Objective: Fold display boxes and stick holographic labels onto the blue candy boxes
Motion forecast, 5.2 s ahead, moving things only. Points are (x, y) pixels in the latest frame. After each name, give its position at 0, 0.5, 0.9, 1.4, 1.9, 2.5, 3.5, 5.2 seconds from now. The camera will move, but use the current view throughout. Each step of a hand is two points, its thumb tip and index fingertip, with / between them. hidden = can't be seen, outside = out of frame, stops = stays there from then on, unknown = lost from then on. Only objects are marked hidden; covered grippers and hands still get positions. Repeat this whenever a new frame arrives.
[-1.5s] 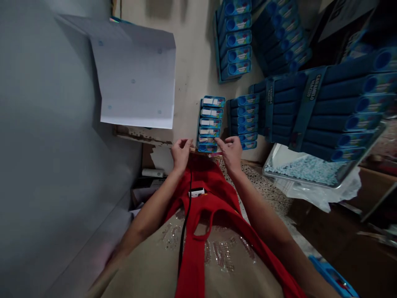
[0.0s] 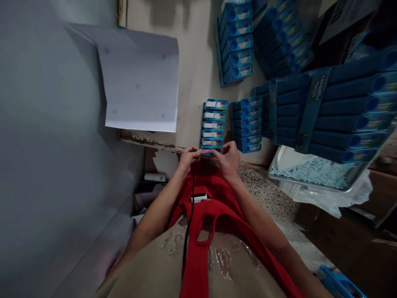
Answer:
blue candy display box: (213, 127) (210, 127) (196, 96) (177, 24) stops
blue candy display box: (247, 125) (247, 125) (247, 125) (247, 122) (215, 129) (210, 132) stops
white-backed, partly used label sheet: (140, 80) (140, 80) (140, 80) (140, 80) (140, 80) (136, 98) (149, 116) (141, 84)
small holographic label strip: hidden hidden hidden hidden hidden hidden (143, 88) (215, 97)
left hand: (203, 150)/(198, 153) (196, 139)/(194, 141) (195, 115)/(186, 113) (247, 112)/(236, 98) (225, 114)/(222, 99) (118, 80)/(126, 89) (132, 87)/(134, 89) (205, 98)/(205, 103)
right hand: (212, 147)/(221, 149) (214, 142)/(218, 136) (202, 95)/(203, 87) (246, 131)/(254, 123) (215, 138)/(223, 126) (148, 53)/(149, 41) (154, 100)/(150, 98) (222, 98)/(221, 105)

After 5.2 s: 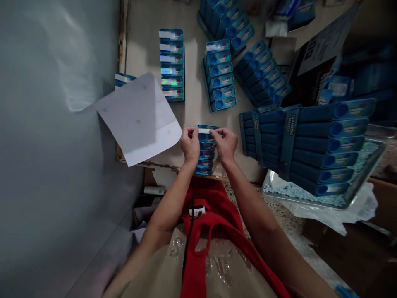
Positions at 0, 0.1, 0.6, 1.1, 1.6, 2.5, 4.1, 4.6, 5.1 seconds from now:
white-backed, partly used label sheet: (139, 118) (139, 118) (139, 118) (139, 118) (139, 118) (146, 140) (133, 137) (140, 128) (140, 128)
small holographic label strip: hidden hidden hidden hidden hidden hidden (156, 141) (202, 166) (204, 141)
left hand: (197, 129)/(197, 132) (196, 126)/(196, 130) (196, 126)/(196, 129) (200, 143)/(198, 138) (115, 92)/(104, 70) (132, 130)/(139, 126) (124, 111)/(122, 105) (198, 163)/(195, 165) (199, 137)/(198, 142)
right hand: (211, 129)/(212, 134) (211, 127)/(212, 132) (210, 128)/(211, 133) (216, 134)/(221, 136) (187, 160)/(195, 147) (169, 112)/(168, 109) (160, 144)/(165, 146) (207, 166)/(209, 167) (212, 140)/(210, 143)

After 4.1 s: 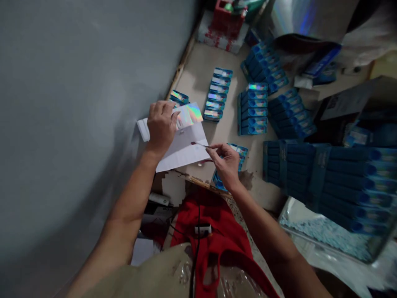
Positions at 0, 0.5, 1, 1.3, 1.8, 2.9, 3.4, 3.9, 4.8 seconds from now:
white-backed, partly used label sheet: (177, 138) (187, 132) (187, 132) (187, 132) (187, 132) (187, 132) (187, 132) (186, 140) (187, 152)
small holographic label strip: (201, 145) (232, 178) (233, 155) stops
left hand: (182, 116)/(181, 111) (230, 173)/(225, 175) (231, 151)/(228, 155) (229, 149)/(227, 152) (225, 153)/(220, 155) (226, 158)/(223, 162) (207, 159)/(205, 160) (180, 129)/(175, 117) (187, 120)/(187, 123)
right hand: (208, 148)/(208, 150) (240, 178)/(238, 180) (243, 156)/(239, 159) (243, 153)/(239, 156) (246, 152)/(251, 159) (239, 161)/(245, 163) (234, 164)/(246, 163) (242, 165)/(251, 162) (194, 121)/(187, 114)

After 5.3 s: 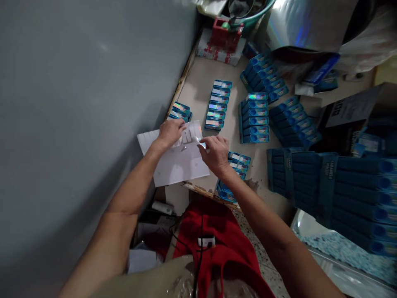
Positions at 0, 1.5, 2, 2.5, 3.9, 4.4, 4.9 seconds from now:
white-backed, partly used label sheet: (176, 155) (188, 148) (188, 148) (188, 148) (186, 158) (161, 214) (146, 246)
small holographic label strip: (200, 143) (233, 178) (232, 177) (236, 179) hidden hidden hidden
left hand: (186, 125)/(186, 126) (226, 174)/(223, 175) (225, 174)/(219, 173) (239, 200)/(232, 198) (191, 186)/(189, 193) (138, 241)/(141, 231) unknown
right hand: (200, 144)/(200, 144) (241, 178)/(238, 181) unknown

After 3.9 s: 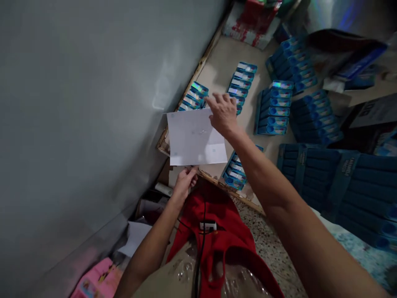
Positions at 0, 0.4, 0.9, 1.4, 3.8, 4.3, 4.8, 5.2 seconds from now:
white-backed, partly used label sheet: (196, 137) (157, 198) (144, 219) (133, 238) stops
full holographic label sheet: hidden hidden hidden hidden (307, 86) (235, 118) (204, 151) (236, 160)
left hand: (198, 165)/(194, 173) (143, 208)/(145, 201) unknown
right hand: (212, 113)/(208, 107) (186, 215)/(178, 212) (222, 204)/(217, 198) (214, 208)/(211, 202) (290, 155)/(282, 154) (284, 142)/(302, 136) (242, 155)/(248, 156) (251, 160)/(253, 152)

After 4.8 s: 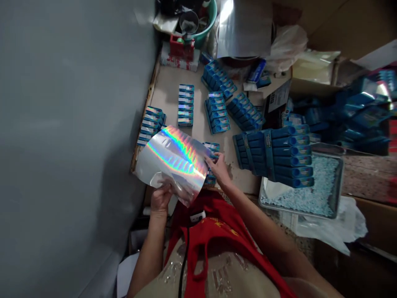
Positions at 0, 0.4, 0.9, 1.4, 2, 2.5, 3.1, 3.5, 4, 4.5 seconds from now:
full holographic label sheet: (174, 164) (200, 163) (227, 165) (222, 168) (218, 168) (219, 171) stops
left hand: (171, 184)/(167, 182) (166, 182)/(161, 185) (223, 144)/(220, 149) (229, 158)/(225, 154) (228, 166)/(227, 163) (224, 164)/(224, 159) (216, 160)/(217, 160) (209, 161)/(211, 162) (208, 157)/(210, 157) (206, 156)/(206, 155)
right hand: (204, 157)/(211, 156) (210, 160)/(212, 153) (238, 151)/(238, 140) (236, 161)/(235, 161) (234, 164)/(234, 162) (239, 161)/(239, 165) (232, 159)/(228, 163) (225, 160)/(221, 163) (219, 159)/(216, 161) (216, 158)/(213, 163)

